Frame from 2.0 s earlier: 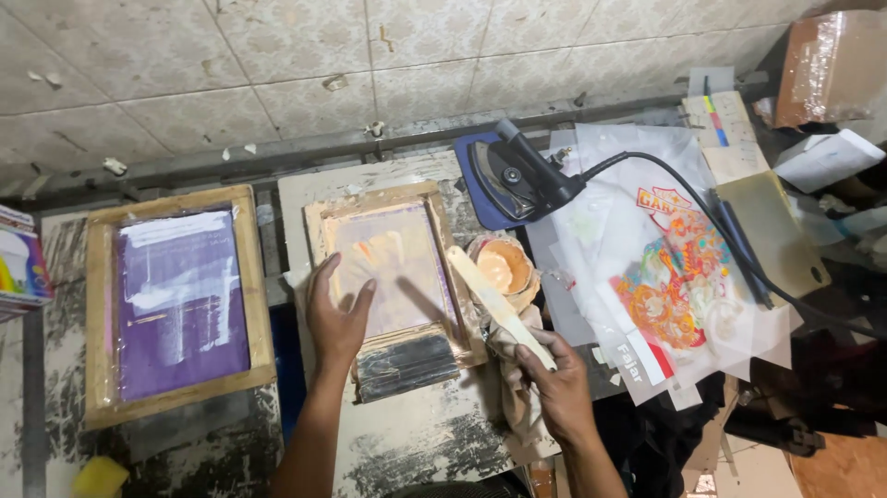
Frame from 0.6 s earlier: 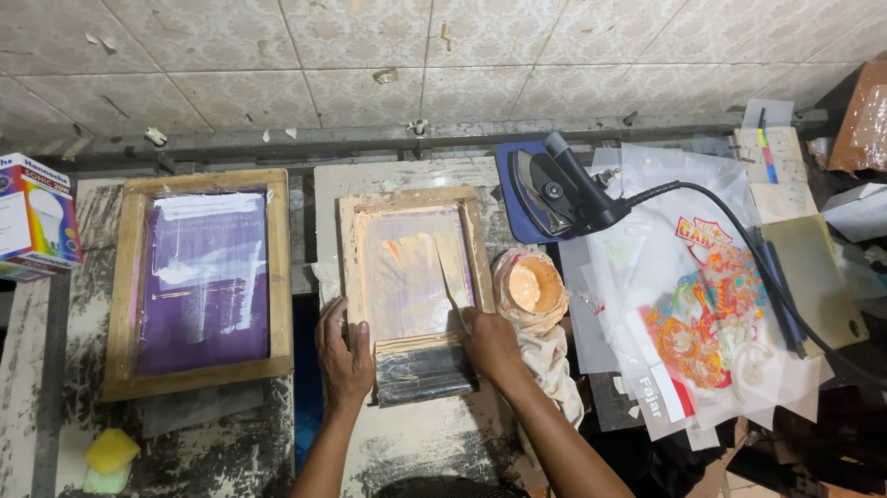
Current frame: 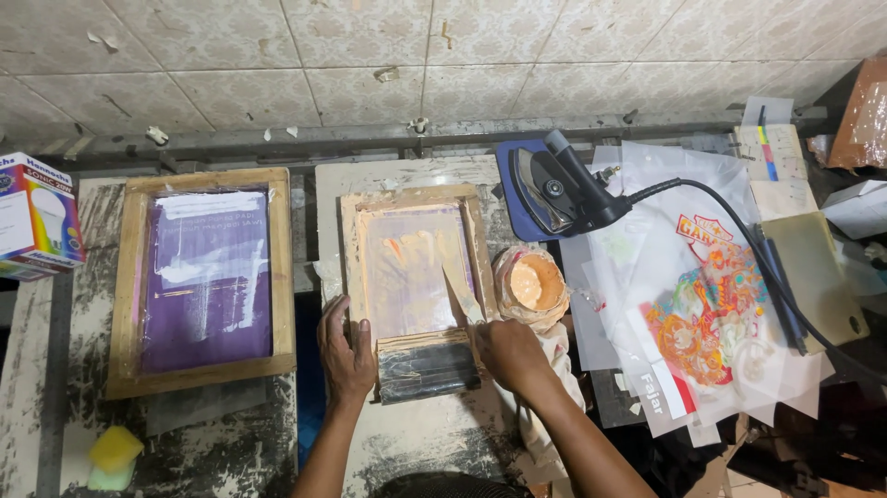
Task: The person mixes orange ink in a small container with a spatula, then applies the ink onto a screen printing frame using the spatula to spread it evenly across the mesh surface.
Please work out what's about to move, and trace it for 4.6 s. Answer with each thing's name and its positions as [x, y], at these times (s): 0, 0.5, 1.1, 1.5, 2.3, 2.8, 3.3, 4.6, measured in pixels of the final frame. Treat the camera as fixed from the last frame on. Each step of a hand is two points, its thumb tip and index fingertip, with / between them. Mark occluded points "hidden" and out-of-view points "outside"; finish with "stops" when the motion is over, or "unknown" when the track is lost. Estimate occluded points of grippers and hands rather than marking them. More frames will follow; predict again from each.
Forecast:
cream-colored ink spatula: [473, 315] [479, 292] [596, 311] [562, 325] [542, 315] [543, 310] [551, 307] [560, 301]
left hand: [361, 320]/[351, 298] [360, 323]/[346, 299] [360, 323]/[352, 301] [371, 326]/[354, 299] [520, 319]/[519, 257] [534, 302]/[520, 261] [557, 313]/[515, 264] [548, 312]/[513, 266]
right hand: [484, 353]/[483, 349] [510, 315]/[497, 325] [623, 344]/[612, 331] [570, 347]/[572, 327] [536, 328]/[539, 308] [537, 329]/[539, 306] [552, 327]/[550, 304] [563, 335]/[560, 305]

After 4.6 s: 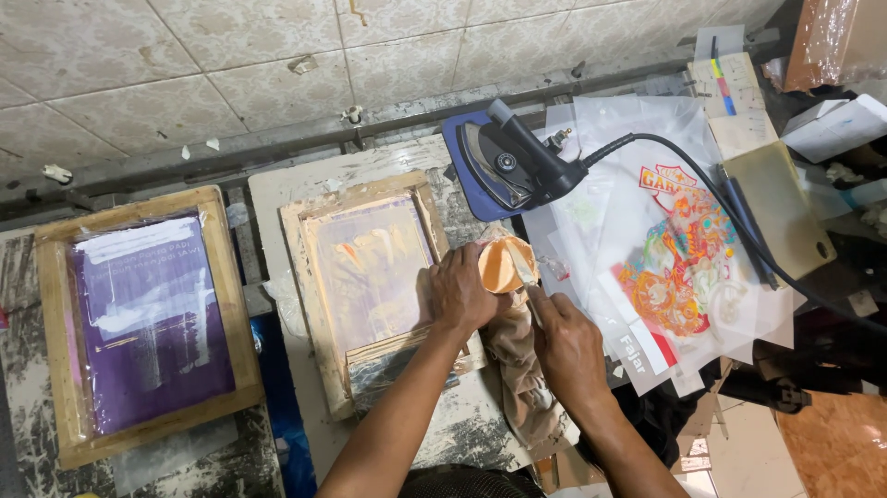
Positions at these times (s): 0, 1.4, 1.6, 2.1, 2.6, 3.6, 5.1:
cream-colored ink spatula: [531, 288] [533, 296] [531, 301] [526, 294] [526, 291] [525, 286] [455, 288]
left hand: [521, 298]/[480, 255] [513, 298]/[482, 252] [512, 294]/[482, 258] [511, 298]/[483, 261] [514, 299]/[481, 260] [514, 301]/[478, 256] [301, 331]/[335, 303]
right hand: [538, 322]/[531, 292] [547, 334]/[536, 303] [537, 331]/[527, 305] [533, 317]/[523, 297] [536, 323]/[525, 297] [548, 340]/[526, 298] [484, 323]/[476, 315]

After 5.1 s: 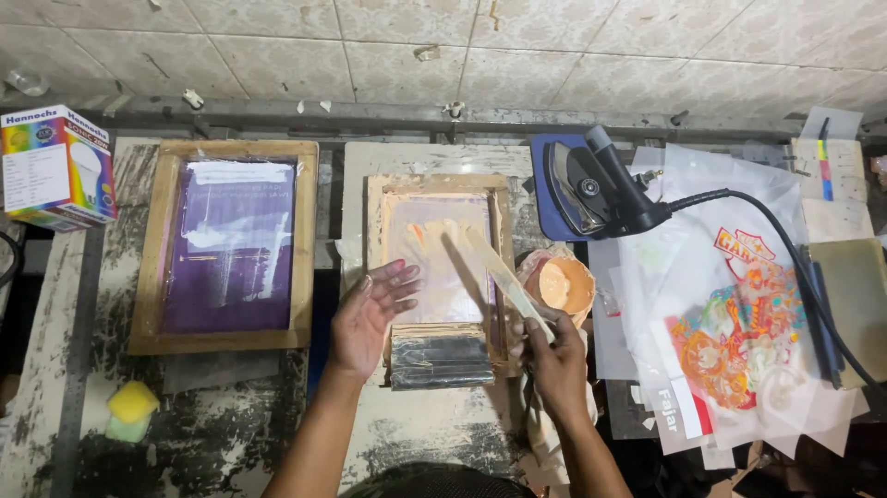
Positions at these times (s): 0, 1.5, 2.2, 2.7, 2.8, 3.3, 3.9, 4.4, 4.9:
cream-colored ink spatula: [510, 285] [469, 296] [537, 307] [600, 320] [592, 322] [570, 326] stops
left hand: [367, 281]/[401, 266] [374, 296]/[374, 274] [375, 296]/[379, 276] [415, 303]/[423, 282] [425, 309]/[435, 289] [429, 323]/[479, 314] [532, 381]/[543, 372] [544, 385]/[531, 378] [546, 413]/[535, 391]
right hand: [532, 323]/[525, 314] [494, 335]/[486, 330] [587, 346]/[562, 323] [628, 363]/[616, 336] [605, 348]/[590, 340] [588, 378]/[601, 364] [561, 401]/[560, 402] [556, 376]/[543, 402] [568, 371]/[561, 403]

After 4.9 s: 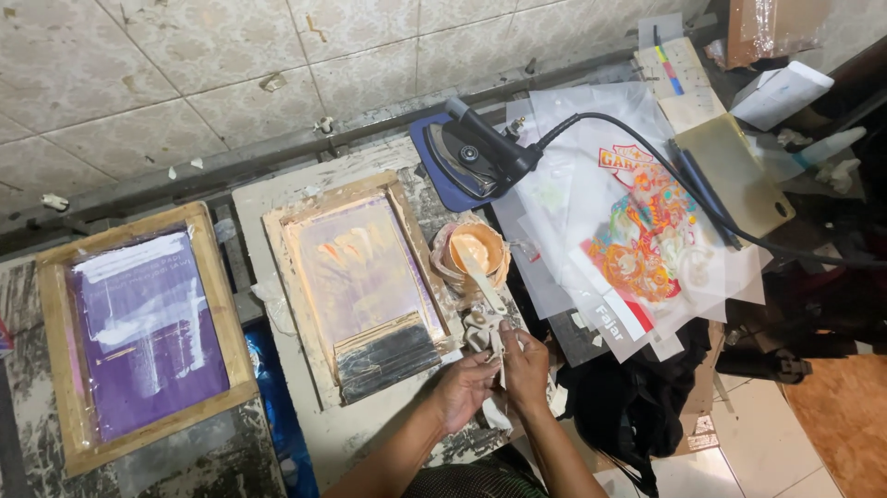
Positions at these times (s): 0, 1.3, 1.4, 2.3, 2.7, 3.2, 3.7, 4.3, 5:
stained beige rag: [493, 362] [498, 368] [499, 367] [516, 372] [517, 372] [506, 384] [515, 367] [504, 365] [524, 380]
left hand: [500, 368]/[493, 354] [446, 337]/[498, 329] [459, 335]/[499, 328] [463, 341]/[500, 332] [514, 352]/[499, 344] [488, 377]/[494, 390] [509, 360]/[514, 368] [497, 349]/[506, 348] [519, 386]/[519, 384]
right hand: [504, 323]/[507, 354] [508, 344]/[500, 341] [497, 350]/[487, 347] [537, 332]/[519, 338] [541, 339]/[528, 324] [516, 334]/[506, 349] [528, 317]/[519, 321] [506, 326]/[500, 329] [524, 326]/[521, 343]

